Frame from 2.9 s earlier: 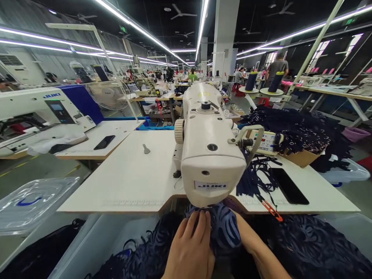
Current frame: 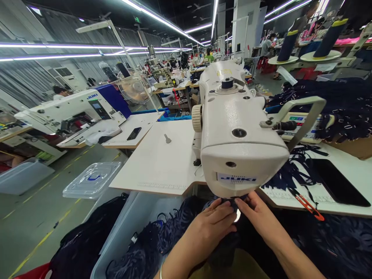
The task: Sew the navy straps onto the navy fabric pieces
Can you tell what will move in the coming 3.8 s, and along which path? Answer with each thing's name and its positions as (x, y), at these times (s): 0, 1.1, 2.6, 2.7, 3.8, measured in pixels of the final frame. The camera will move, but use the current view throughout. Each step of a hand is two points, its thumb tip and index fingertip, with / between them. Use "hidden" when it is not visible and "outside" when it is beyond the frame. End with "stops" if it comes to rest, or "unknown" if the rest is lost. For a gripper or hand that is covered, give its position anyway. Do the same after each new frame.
navy patterned fabric piece: (238, 229) (242, 231) (245, 226) (245, 226) (247, 228)
left hand: (234, 227)/(240, 217) (239, 223)/(235, 207) (242, 224)/(231, 202) (242, 224)/(231, 202) (242, 222)/(235, 202)
right hand: (236, 197)/(235, 196) (234, 188)/(231, 186) (231, 185)/(229, 182) (231, 185)/(229, 182) (236, 186)/(234, 192)

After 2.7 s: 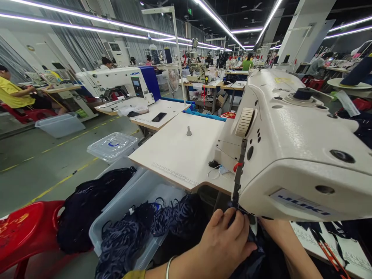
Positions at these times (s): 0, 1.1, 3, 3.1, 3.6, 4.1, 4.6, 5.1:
navy patterned fabric piece: (259, 248) (259, 251) (253, 263) (249, 262) (252, 250) (256, 252) (256, 251) (267, 244)
left hand: (257, 245)/(249, 217) (256, 243)/(252, 218) (252, 271)/(235, 275) (246, 253)/(230, 259) (243, 245)/(254, 231) (243, 236)/(251, 220) (247, 238)/(250, 219) (272, 273)/(252, 221)
right hand: (251, 199)/(247, 195) (254, 202)/(249, 208) (261, 249)/(253, 246) (258, 233)/(248, 229) (257, 227)/(253, 220) (257, 213)/(258, 219) (257, 214)/(255, 219) (302, 242)/(308, 246)

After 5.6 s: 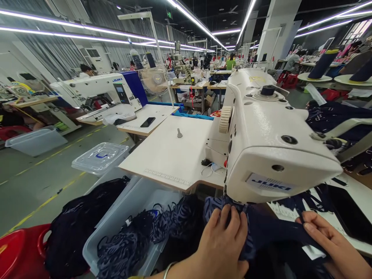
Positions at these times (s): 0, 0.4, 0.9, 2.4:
navy patterned fabric piece: (262, 232) (231, 210) (233, 208) (236, 210)
left hand: (250, 254)/(243, 216) (219, 220)/(230, 208) (229, 223)/(240, 214) (226, 221)/(236, 212)

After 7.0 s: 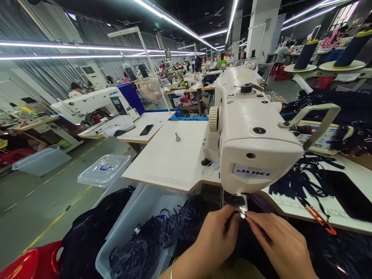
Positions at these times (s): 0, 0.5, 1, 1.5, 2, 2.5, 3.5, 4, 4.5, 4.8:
navy patterned fabric piece: (256, 236) (247, 240) (247, 242) (253, 241) (256, 234) (253, 230) (251, 237) (253, 249) stops
navy strap: (241, 213) (240, 214) (243, 217) (247, 222) (253, 221) (244, 235) (250, 223) (265, 239) (271, 248) (270, 241)
left hand: (237, 215)/(239, 225) (227, 225)/(236, 213) (232, 230)/(242, 225) (236, 231)/(244, 231) (244, 228)/(245, 220) (241, 239)/(241, 240) (244, 242)/(245, 246) (247, 239)/(244, 242) (248, 240)/(249, 236) (249, 240)/(246, 242)
right hand: (252, 221)/(247, 215) (247, 221)/(242, 216) (251, 224)/(244, 217) (254, 226)/(245, 221) (262, 217)/(258, 214) (253, 241)/(244, 242) (248, 230)/(243, 232) (254, 238)/(255, 243) (255, 243)/(259, 247) (253, 241)/(256, 246)

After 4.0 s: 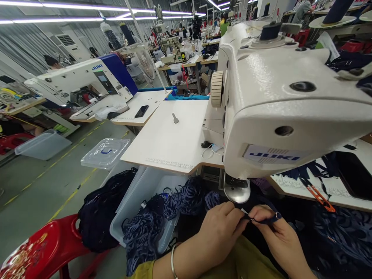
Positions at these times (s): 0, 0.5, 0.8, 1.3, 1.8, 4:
navy patterned fabric piece: (253, 229) (253, 230) (253, 229) (243, 203) (245, 199) (224, 188)
navy strap: (266, 219) (272, 229) (271, 221) (250, 184) (245, 185) (239, 181)
left hand: (247, 219)/(243, 222) (249, 222)/(250, 217) (250, 221)/(246, 222) (238, 201)/(245, 191) (234, 208)/(245, 200) (244, 209)/(243, 189)
right hand: (254, 218)/(255, 223) (255, 223)/(259, 227) (253, 221)/(256, 225) (244, 186)/(245, 186) (247, 179)/(243, 172) unknown

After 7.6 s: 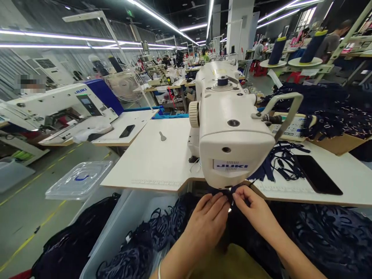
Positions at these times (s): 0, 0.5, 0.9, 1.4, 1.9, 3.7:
navy patterned fabric piece: (238, 221) (237, 222) (237, 218) (238, 218) (238, 216) outside
left hand: (224, 216)/(231, 206) (224, 220)/(230, 208) (220, 216)/(226, 202) (221, 215)/(224, 200) (221, 215)/(224, 200) outside
right hand: (234, 194)/(237, 201) (236, 198)/(235, 197) (231, 192)/(231, 201) (230, 190)/(230, 197) (231, 192)/(229, 196) unknown

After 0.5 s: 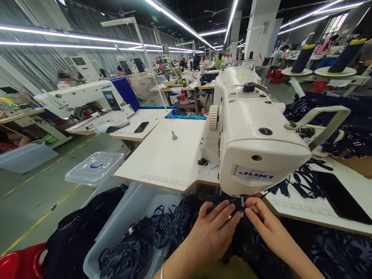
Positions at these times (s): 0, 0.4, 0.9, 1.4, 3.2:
navy patterned fabric piece: (247, 232) (248, 228) (249, 229) (248, 227) outside
left hand: (234, 228)/(241, 217) (229, 224)/(236, 210) (230, 222)/(234, 207) (230, 223)/(234, 207) outside
right hand: (248, 208)/(245, 206) (243, 200)/(242, 210) stops

